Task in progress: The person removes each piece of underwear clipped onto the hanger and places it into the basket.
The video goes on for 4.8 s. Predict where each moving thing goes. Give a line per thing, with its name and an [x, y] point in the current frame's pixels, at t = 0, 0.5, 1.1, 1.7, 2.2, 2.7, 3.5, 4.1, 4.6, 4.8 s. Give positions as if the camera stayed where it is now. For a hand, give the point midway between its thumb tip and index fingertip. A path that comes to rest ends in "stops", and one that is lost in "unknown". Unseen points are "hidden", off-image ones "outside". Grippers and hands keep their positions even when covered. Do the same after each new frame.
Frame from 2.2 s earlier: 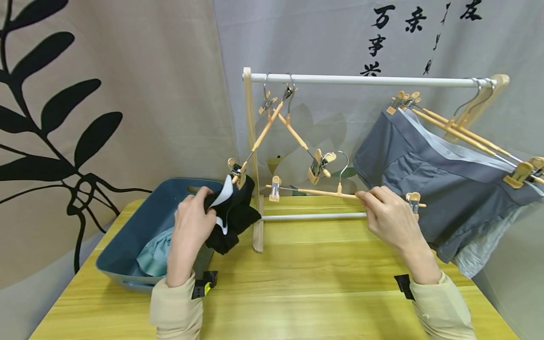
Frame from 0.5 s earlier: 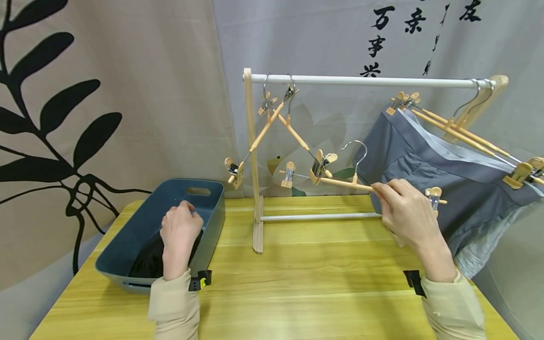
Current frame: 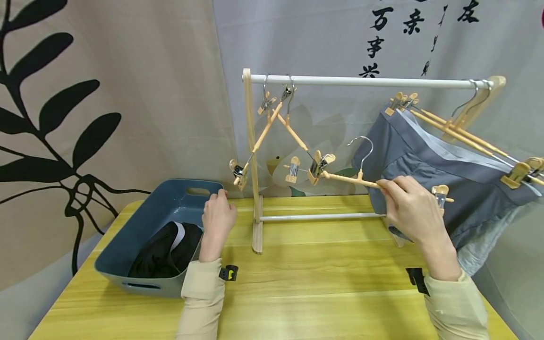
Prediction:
wooden clip hanger: [360, 181] [361, 181] [365, 176] [370, 165] [377, 148] [378, 129] [367, 121] [346, 128] [332, 130] [327, 129]
left hand: [226, 198] [251, 183] [251, 177] [251, 178] [252, 179] [250, 178] [252, 179] [250, 178] [252, 183] [253, 187]
right hand: [375, 186] [376, 185] [381, 181] [388, 169] [396, 152] [399, 133] [391, 125] [370, 130] [353, 133] [345, 131]

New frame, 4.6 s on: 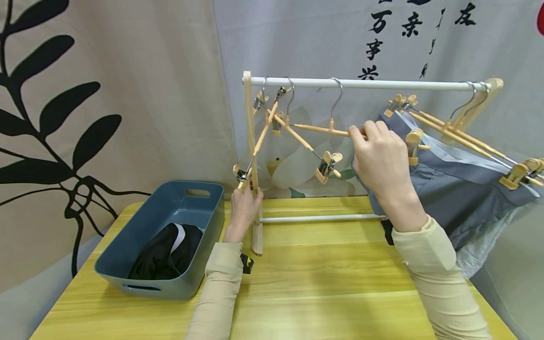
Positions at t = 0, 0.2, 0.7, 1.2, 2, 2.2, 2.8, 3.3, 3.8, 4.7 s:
wooden clip hanger: [332, 131] [326, 131] [313, 130] [303, 131] stops
dark gray-blue boxer briefs: [439, 190] [439, 190] [439, 190] [439, 190] [439, 190] [439, 190] [439, 190] [439, 190] [425, 190] [422, 189]
right hand: [353, 135] [344, 132] [324, 130] [316, 135] [368, 127] [393, 120] [447, 124] [457, 136] [457, 141] [453, 138]

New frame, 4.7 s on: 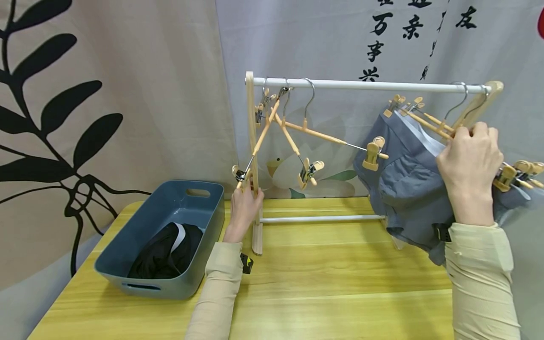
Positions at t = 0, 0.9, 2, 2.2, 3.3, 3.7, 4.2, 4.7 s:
wooden clip hanger: [439, 131] [437, 125] [422, 132] [419, 133] [402, 141] [393, 146] [387, 153] [379, 159]
dark gray-blue boxer briefs: [423, 190] [415, 186] [408, 191] [405, 192] [390, 201] [384, 205] [377, 207] [368, 212]
right hand: [454, 140] [448, 133] [433, 137] [430, 139] [412, 146] [404, 152] [396, 157] [389, 163]

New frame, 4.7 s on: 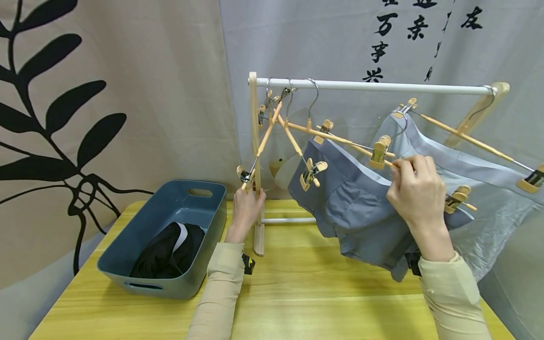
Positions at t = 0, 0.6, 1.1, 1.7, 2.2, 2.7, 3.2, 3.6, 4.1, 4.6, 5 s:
wooden clip hanger: [382, 161] [369, 168] [359, 180] [352, 188] [346, 197] [344, 202] stops
dark gray-blue boxer briefs: [372, 214] [360, 221] [350, 227] [344, 232] [340, 237] [338, 242] [335, 243] [335, 243] [349, 258] [359, 265] [360, 265]
left hand: [255, 189] [255, 182] [255, 191] [251, 182] [273, 175] [279, 182] [277, 184] [277, 185] [277, 186] [277, 185] [281, 180]
right hand: [392, 165] [381, 173] [372, 182] [365, 190] [359, 197] [354, 201] [351, 202] stops

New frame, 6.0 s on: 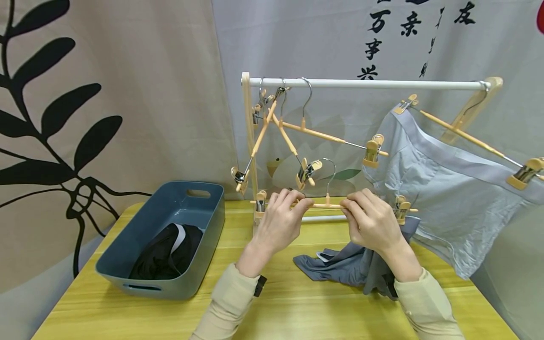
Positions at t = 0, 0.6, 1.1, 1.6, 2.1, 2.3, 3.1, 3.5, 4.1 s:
dark gray-blue boxer briefs: [356, 264] [361, 261] [361, 261] [363, 261] [363, 261] [364, 261] [361, 291] stops
left hand: [305, 205] [296, 203] stops
right hand: [337, 205] [374, 193] [380, 196] [381, 197] [379, 196] [379, 196] [380, 195] [379, 192] [343, 202]

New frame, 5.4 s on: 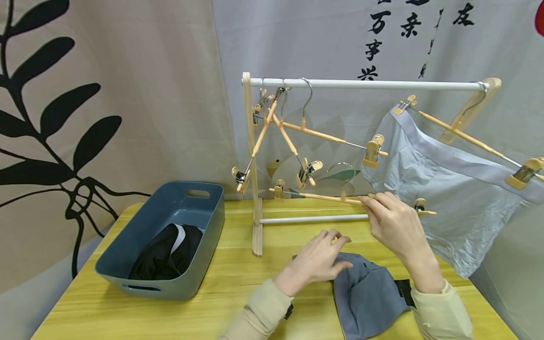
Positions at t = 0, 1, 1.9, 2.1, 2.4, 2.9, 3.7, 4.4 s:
wooden clip hanger: [343, 199] [349, 199] [352, 198] [353, 197] [353, 197] [354, 197] [360, 194] [368, 187]
dark gray-blue boxer briefs: [364, 293] [354, 287] [306, 259] [290, 245] [258, 221] [190, 207] [180, 232] [148, 243]
left hand: [346, 252] [344, 278] [296, 244] [279, 231] [244, 211] [173, 195] [158, 208] [190, 207]
right hand: [358, 204] [362, 204] [366, 202] [366, 202] [366, 202] [368, 202] [375, 201] [384, 193]

